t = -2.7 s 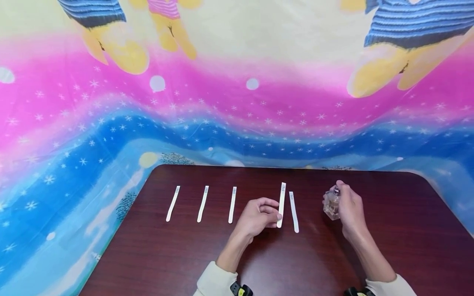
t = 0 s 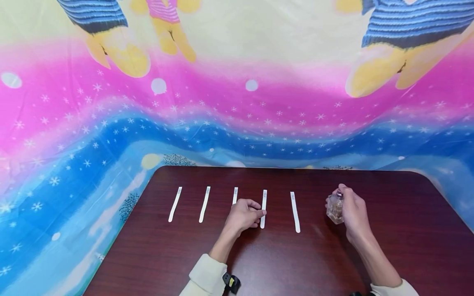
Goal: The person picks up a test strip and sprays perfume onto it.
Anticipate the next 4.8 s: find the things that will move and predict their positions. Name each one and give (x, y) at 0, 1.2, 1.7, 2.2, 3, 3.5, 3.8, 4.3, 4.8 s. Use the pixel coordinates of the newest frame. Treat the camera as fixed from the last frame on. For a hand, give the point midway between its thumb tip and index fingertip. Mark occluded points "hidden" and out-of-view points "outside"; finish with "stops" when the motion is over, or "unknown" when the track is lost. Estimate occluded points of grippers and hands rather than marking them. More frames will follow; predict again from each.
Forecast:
white paper test strip: (295, 212) (295, 212) (296, 212) (297, 212) (305, 212) (312, 212) (315, 212) (318, 211) (320, 212)
left hand: (267, 213) (296, 218) (301, 219) (300, 218) (309, 222) (317, 221) (320, 221) (323, 221) (325, 222)

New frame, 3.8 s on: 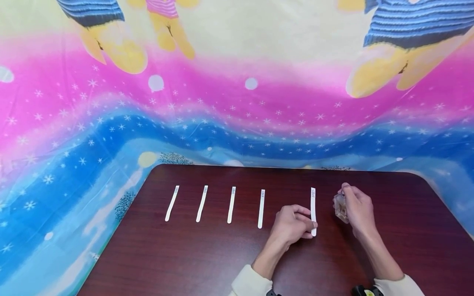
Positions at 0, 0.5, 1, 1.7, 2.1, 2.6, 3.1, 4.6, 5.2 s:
white paper test strip: (313, 212) (316, 212) (318, 212) (316, 212) (310, 210) (303, 208) (299, 209) (297, 213) (297, 213)
clear glass perfume bottle: (341, 208) (341, 208) (340, 207) (340, 204) (341, 205) (343, 207) (344, 209) (345, 209) (349, 213)
left hand: (318, 221) (321, 222) (324, 222) (321, 222) (315, 220) (307, 218) (303, 219) (294, 216) (287, 214)
right hand: (344, 190) (343, 190) (344, 189) (347, 187) (347, 189) (349, 190) (351, 192) (353, 194) (357, 198)

